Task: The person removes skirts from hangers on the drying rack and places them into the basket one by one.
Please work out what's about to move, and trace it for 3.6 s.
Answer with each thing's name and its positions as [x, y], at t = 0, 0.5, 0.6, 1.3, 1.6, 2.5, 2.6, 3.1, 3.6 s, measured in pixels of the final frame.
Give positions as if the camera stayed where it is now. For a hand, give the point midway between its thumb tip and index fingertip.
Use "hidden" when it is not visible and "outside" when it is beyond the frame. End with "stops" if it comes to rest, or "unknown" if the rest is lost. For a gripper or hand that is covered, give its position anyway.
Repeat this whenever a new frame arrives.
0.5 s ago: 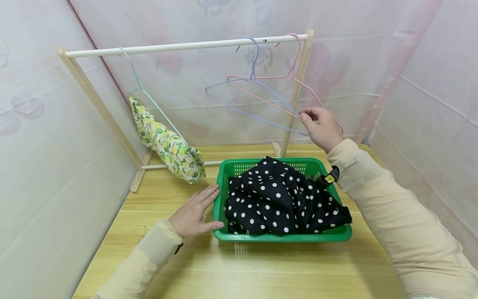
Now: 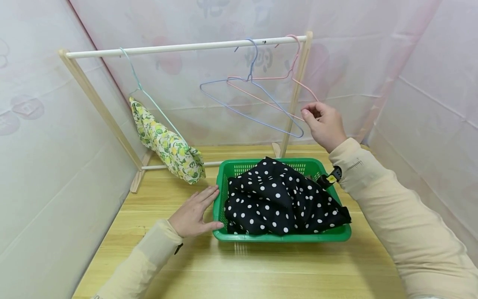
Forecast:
right hand: [307, 108] [301, 110] [298, 111] [270, 118] [245, 123] [193, 138] [190, 139] [180, 140] [181, 145]

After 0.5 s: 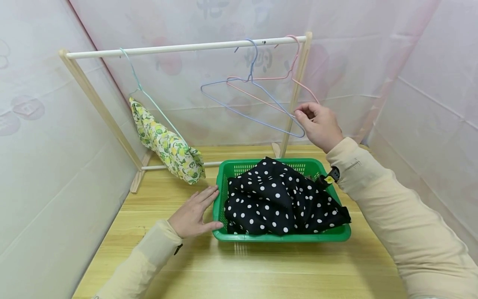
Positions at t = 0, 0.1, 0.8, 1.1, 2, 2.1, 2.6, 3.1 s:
right hand: [300, 110] [298, 111] [270, 118] [245, 123] [193, 138] [190, 139] [180, 140] [181, 145]

